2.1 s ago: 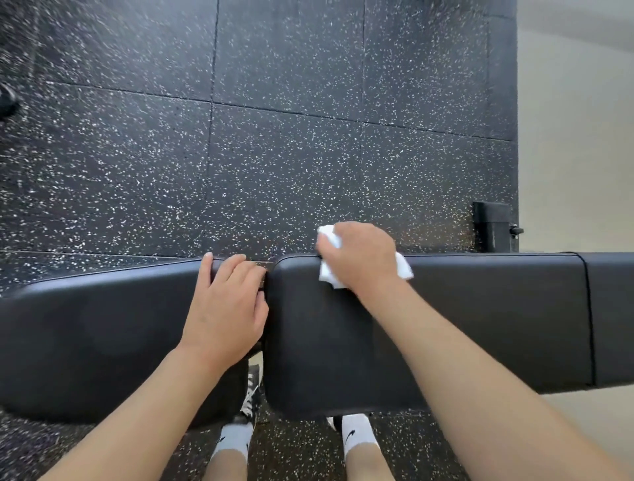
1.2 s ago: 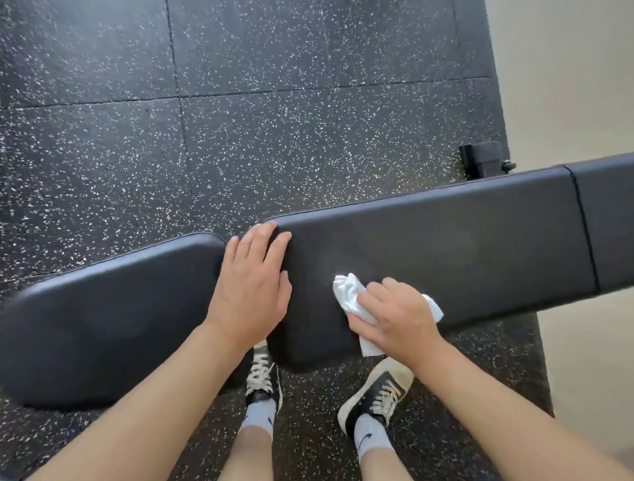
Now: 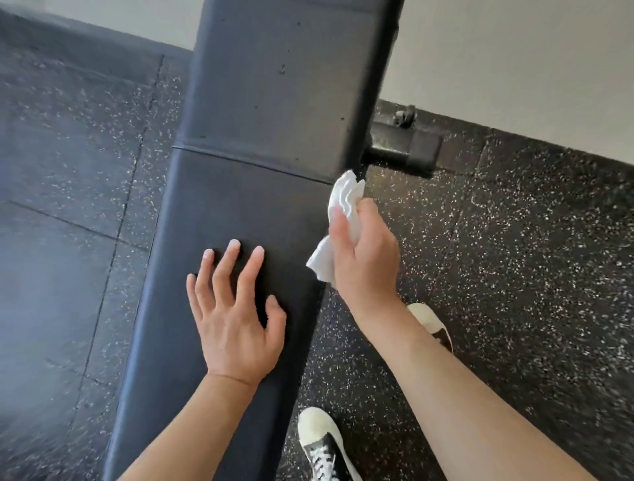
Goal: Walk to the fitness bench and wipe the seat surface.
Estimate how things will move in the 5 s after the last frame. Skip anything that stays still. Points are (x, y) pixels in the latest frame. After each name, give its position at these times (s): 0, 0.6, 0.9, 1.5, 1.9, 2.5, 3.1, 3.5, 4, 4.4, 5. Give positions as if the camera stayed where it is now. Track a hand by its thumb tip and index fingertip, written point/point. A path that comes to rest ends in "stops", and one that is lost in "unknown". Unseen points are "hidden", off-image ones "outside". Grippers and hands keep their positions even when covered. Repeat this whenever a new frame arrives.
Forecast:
white cleaning cloth: (337, 223) (315, 328) (340, 227) (334, 248) (316, 319) (326, 273) (319, 301) (314, 333) (331, 280) (295, 409) (294, 397)
left hand: (267, 295)/(253, 251) (266, 298)/(257, 251) (266, 298)/(256, 251) (265, 300)/(253, 251) (264, 298)/(253, 251) (267, 297)/(259, 254) (265, 297)/(256, 254) (264, 297)/(256, 252) (266, 298)/(257, 255) (266, 303)/(258, 260) (216, 459)/(231, 415)
right hand: (339, 207)/(350, 229) (323, 311)/(321, 330) (352, 207)/(348, 231) (343, 229)/(341, 253) (324, 304)/(321, 321) (338, 254)/(333, 273) (325, 285)/(323, 300) (323, 317)/(317, 339) (342, 257)/(337, 288) (301, 390)/(298, 411) (300, 384)/(298, 404)

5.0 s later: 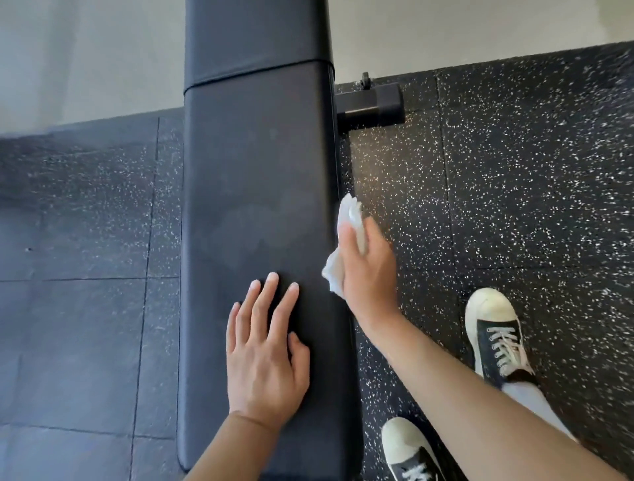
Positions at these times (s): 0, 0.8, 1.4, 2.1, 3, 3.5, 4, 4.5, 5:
white cleaning cloth: (345, 243) (347, 304) (344, 250) (389, 311) (410, 7) outside (261, 51) (180, 73) (274, 36)
left hand: (290, 335)/(291, 285) (287, 335)/(289, 286) (287, 334)/(289, 286) (281, 359)/(272, 315) (262, 161)/(249, 138) (224, 110)/(209, 95) (205, 103)/(180, 101) (208, 98)/(189, 109) (196, 88)/(181, 98)
right hand: (346, 225)/(351, 249) (347, 290)/(358, 314) (343, 236)/(353, 258) (376, 286)/(409, 312) outside/(419, 3) outside (246, 52)/(258, 44) (163, 74)/(176, 67) (260, 35)/(275, 28)

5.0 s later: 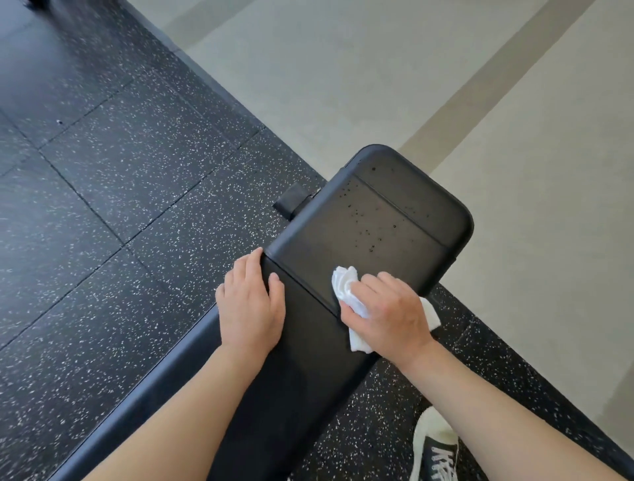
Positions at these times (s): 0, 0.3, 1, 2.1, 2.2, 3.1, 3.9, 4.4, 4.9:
white cleaning cloth: (359, 305) (400, 305) (420, 252) (348, 246) (316, 252) (298, 223) (296, 212) (364, 234) (340, 232)
right hand: (352, 289)/(365, 302) (389, 287)/(403, 300) (419, 237)/(428, 247) (337, 235)/(353, 245) (307, 243)/(323, 250) (285, 217)/(301, 218) (282, 204)/(295, 205) (354, 219)/(368, 231) (335, 222)/(348, 230)

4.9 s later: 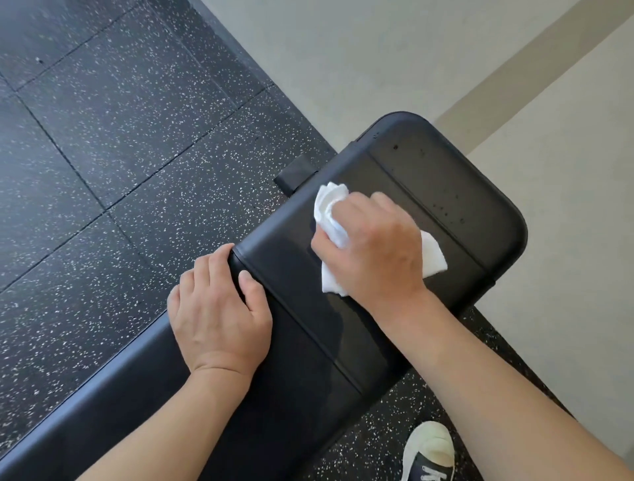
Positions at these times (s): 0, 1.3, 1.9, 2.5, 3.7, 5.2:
white cleaning cloth: (339, 234) (419, 244) (422, 316) (327, 177) (336, 162) (436, 364)
left hand: (243, 275)/(229, 252) (244, 275)/(229, 254) (243, 275)/(225, 255) (242, 277)/(225, 254) (249, 277)/(233, 251) (387, 293)/(418, 258)
right hand: (333, 218)/(350, 232) (416, 225)/(428, 250) (415, 295)/(430, 315) (315, 163)/(334, 169) (311, 145)/(337, 153) (450, 346)/(438, 375)

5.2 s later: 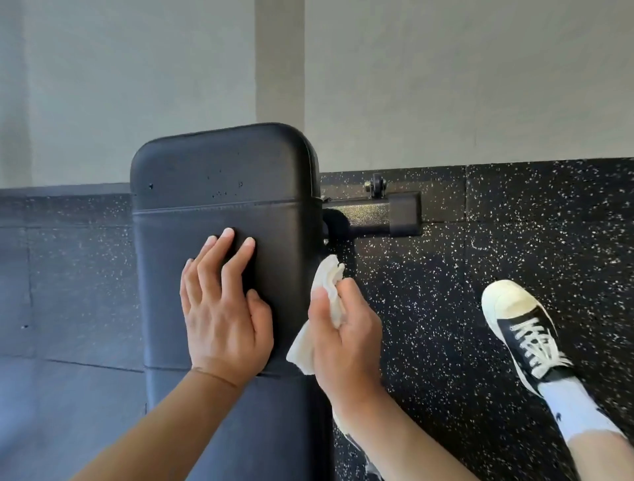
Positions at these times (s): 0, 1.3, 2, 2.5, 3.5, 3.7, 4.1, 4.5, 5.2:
white cleaning cloth: (321, 309) (313, 222) (255, 156) (175, 200) (254, 176) (248, 175) (192, 196) (253, 184) (131, 200)
left hand: (247, 293)/(244, 244) (250, 290)/(243, 242) (250, 294)/(246, 242) (251, 294)/(245, 242) (251, 295)/(248, 243) (252, 296)/(251, 247) (220, 294)/(236, 252) (149, 255)/(143, 248) (152, 257)/(150, 250)
right hand: (320, 285)/(332, 315) (312, 196)/(321, 214) (239, 156)/(259, 149) (154, 200)/(154, 187) (245, 173)/(259, 164) (244, 177)/(256, 168) (181, 203)/(191, 186) (238, 181)/(259, 173) (111, 204)/(109, 200)

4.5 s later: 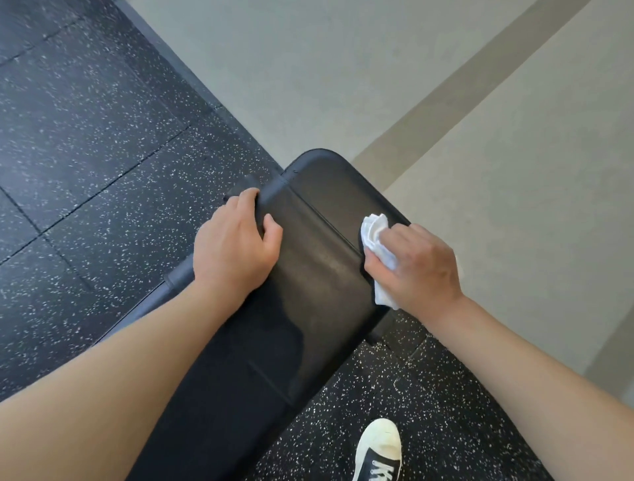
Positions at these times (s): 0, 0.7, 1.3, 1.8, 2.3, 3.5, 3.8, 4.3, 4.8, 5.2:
white cleaning cloth: (382, 254) (279, 162) (350, 162) (325, 154) (414, 232) (424, 239) (416, 267) (399, 218) (310, 145) (356, 306)
right hand: (376, 242)/(393, 253) (260, 147)/(268, 148) (341, 148)/(354, 162) (313, 129)/(339, 148) (406, 208)/(422, 230) (430, 221)/(436, 247) (420, 255)/(423, 280) (401, 210)/(410, 220) (298, 128)/(305, 133) (351, 291)/(365, 304)

